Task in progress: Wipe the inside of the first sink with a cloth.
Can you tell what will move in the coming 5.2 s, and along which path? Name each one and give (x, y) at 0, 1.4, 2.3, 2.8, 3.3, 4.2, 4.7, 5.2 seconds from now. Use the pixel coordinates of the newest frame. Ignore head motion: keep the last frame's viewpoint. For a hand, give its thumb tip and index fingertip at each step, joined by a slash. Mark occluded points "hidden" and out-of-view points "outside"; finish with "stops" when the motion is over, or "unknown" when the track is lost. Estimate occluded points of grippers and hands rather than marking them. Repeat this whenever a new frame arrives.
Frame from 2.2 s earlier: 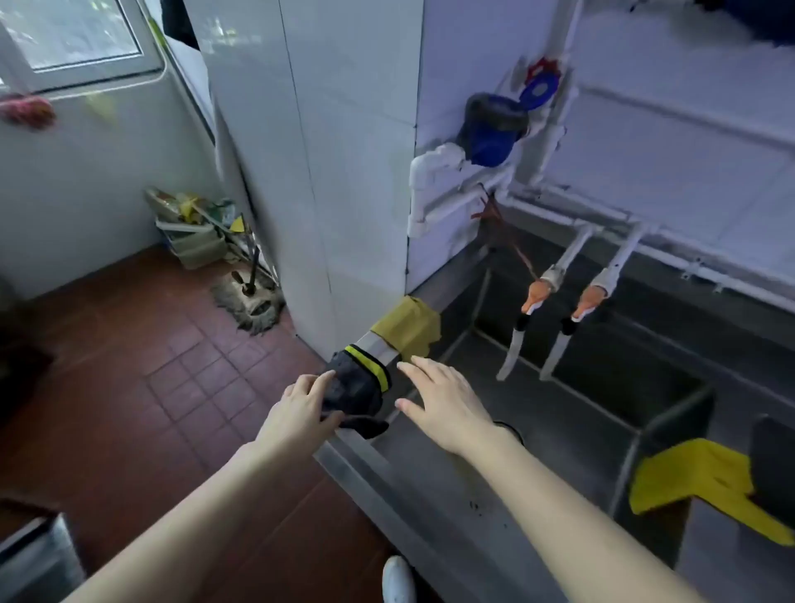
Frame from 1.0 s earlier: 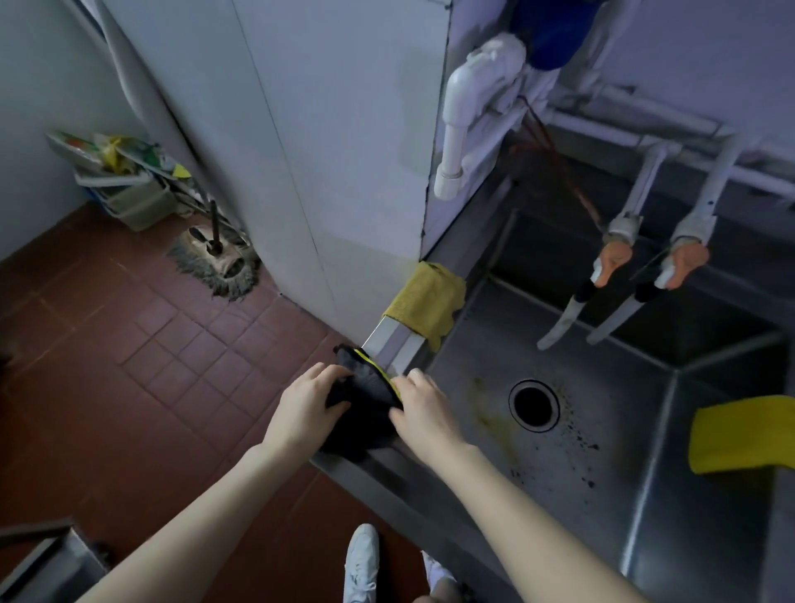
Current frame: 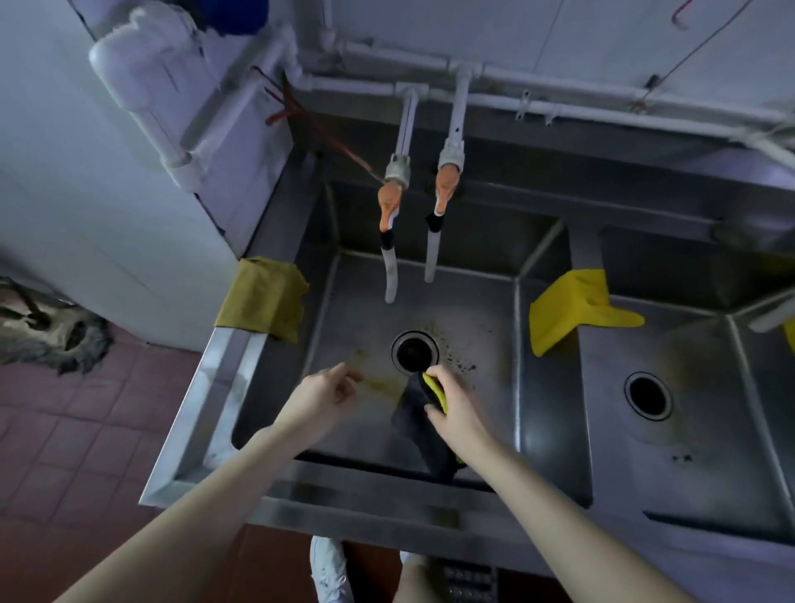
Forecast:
black and yellow cloth: (424, 420) (350, 374) (341, 404) (347, 350) (369, 350) (425, 409) (468, 430) (483, 333)
left hand: (353, 394)/(361, 386) (290, 327)/(296, 323) (288, 327)/(292, 325) (288, 326)/(293, 326) (348, 374)/(351, 341) (375, 386)/(372, 352) (369, 385)/(371, 353) (366, 400)/(366, 362)
right hand: (426, 405)/(424, 376) (332, 386)/(348, 350) (344, 432)/(326, 403) (338, 368)/(333, 339) (366, 364)/(355, 338) (419, 437)/(413, 402) (463, 469)/(460, 424) (463, 337)/(480, 309)

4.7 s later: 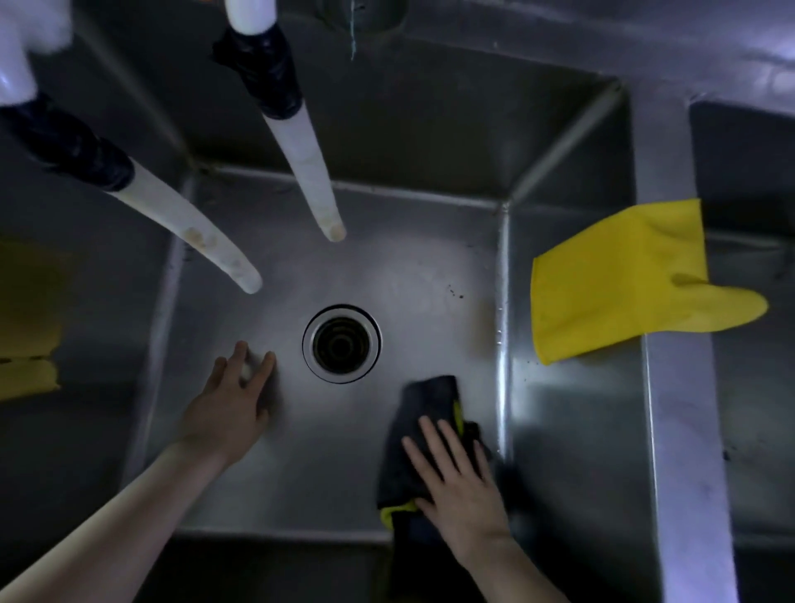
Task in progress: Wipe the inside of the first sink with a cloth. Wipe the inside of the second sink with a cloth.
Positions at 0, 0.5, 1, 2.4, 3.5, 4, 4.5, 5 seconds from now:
black and yellow cloth: (429, 450) (451, 300) (412, 408) (265, 380) (534, 503) outside outside outside
left hand: (267, 403)/(267, 348) (265, 422)/(264, 360) (270, 406)/(268, 346) (165, 448)/(174, 392) (424, 493)/(454, 407) outside outside (758, 463)/(751, 409)
right hand: (421, 515)/(416, 444) (419, 308)/(447, 259) (401, 449)/(393, 387) (261, 408)/(234, 359) (561, 555)/(538, 477) outside outside outside

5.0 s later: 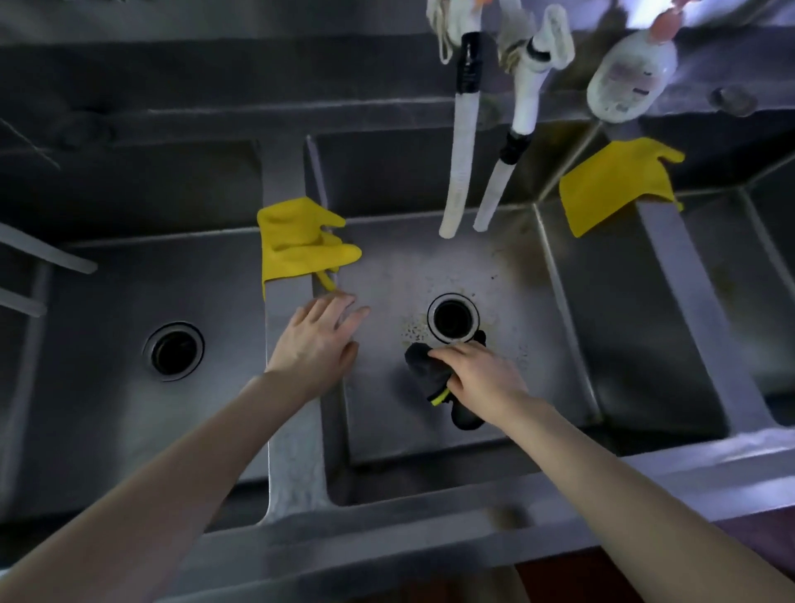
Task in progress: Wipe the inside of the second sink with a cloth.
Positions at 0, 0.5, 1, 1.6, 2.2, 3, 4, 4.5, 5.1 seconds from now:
black and yellow cloth: (440, 375) (419, 371) (410, 389) (408, 333) (381, 295) (438, 262) (526, 326) (524, 294) (490, 378)
left hand: (347, 345)/(359, 316) (359, 325)/(366, 315) (370, 329)/(373, 312) (371, 306)/(371, 287) (364, 309)/(362, 292) (365, 315)/(357, 289) (370, 311)/(361, 283) (375, 309)/(370, 275) (430, 385)/(423, 361)
right hand: (450, 372)/(430, 345) (425, 394)/(407, 366) (407, 422)/(388, 391) (388, 356)/(389, 323) (351, 317)/(346, 280) (418, 271)/(419, 235) (512, 352)/(510, 313) (514, 312)/(508, 275) (488, 414)/(459, 378)

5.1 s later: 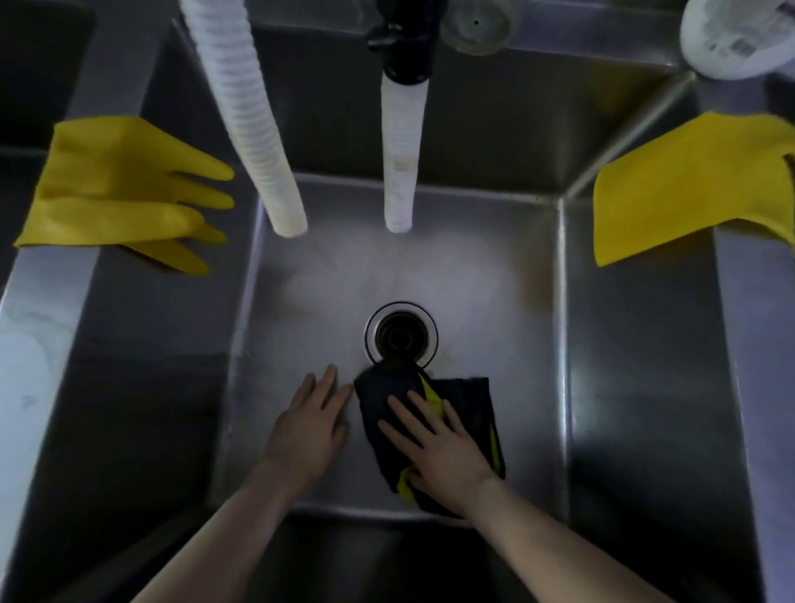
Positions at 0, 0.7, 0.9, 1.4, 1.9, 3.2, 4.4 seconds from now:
black and yellow cloth: (429, 433) (504, 422) (431, 443) (378, 315) (524, 375) (485, 364) (448, 440)
left hand: (341, 424)/(346, 386) (338, 421)/(347, 381) (319, 411)/(326, 366) (312, 389)/(316, 337) (382, 415)/(391, 367) (364, 430)/(371, 378) (343, 436)/(362, 375)
right hand: (410, 483)/(386, 422) (501, 471)/(471, 414) (431, 491)/(394, 453) (375, 335)/(354, 293) (520, 428)/(516, 365) (475, 395)/(475, 348) (450, 509)/(418, 474)

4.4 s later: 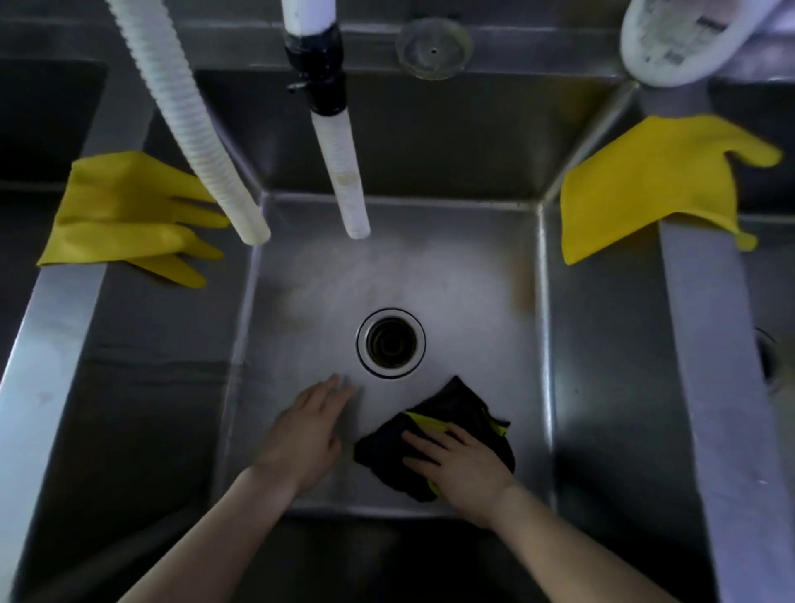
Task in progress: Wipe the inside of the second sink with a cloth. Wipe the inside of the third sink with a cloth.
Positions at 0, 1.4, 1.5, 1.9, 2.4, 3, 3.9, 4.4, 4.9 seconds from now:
black and yellow cloth: (437, 439) outside outside outside outside (788, 446) (697, 476) (659, 347) (675, 431)
left hand: (334, 434)/(351, 377) outside unknown
right hand: (439, 506)/(409, 472) outside outside outside outside outside (706, 526)/(661, 491) (650, 362)/(637, 319) (690, 471)/(647, 432)

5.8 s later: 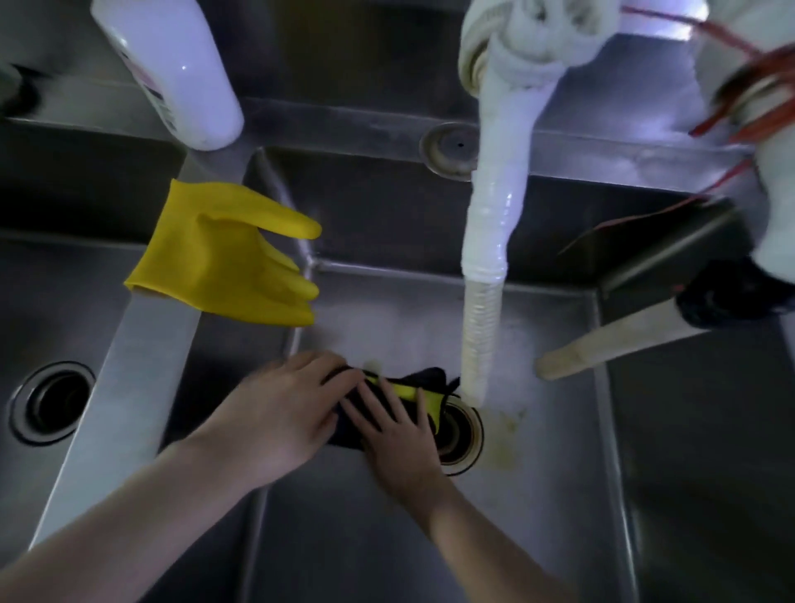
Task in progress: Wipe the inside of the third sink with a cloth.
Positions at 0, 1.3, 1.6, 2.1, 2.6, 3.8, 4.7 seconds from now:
black and yellow cloth: (389, 405) (550, 390) (506, 393) (535, 547) (457, 444) (494, 450) (487, 597)
left hand: (332, 415)/(356, 382) (381, 507)/(380, 449) (381, 508)/(382, 452) (390, 519)/(391, 459) (370, 508)/(378, 445) (412, 506)/(421, 448) (426, 577)/(437, 510)
right hand: (363, 455)/(348, 402) (522, 395)/(528, 358) (484, 411)/(475, 372) outside/(502, 537) (427, 468)/(427, 422) (508, 498)/(496, 446) outside/(489, 587)

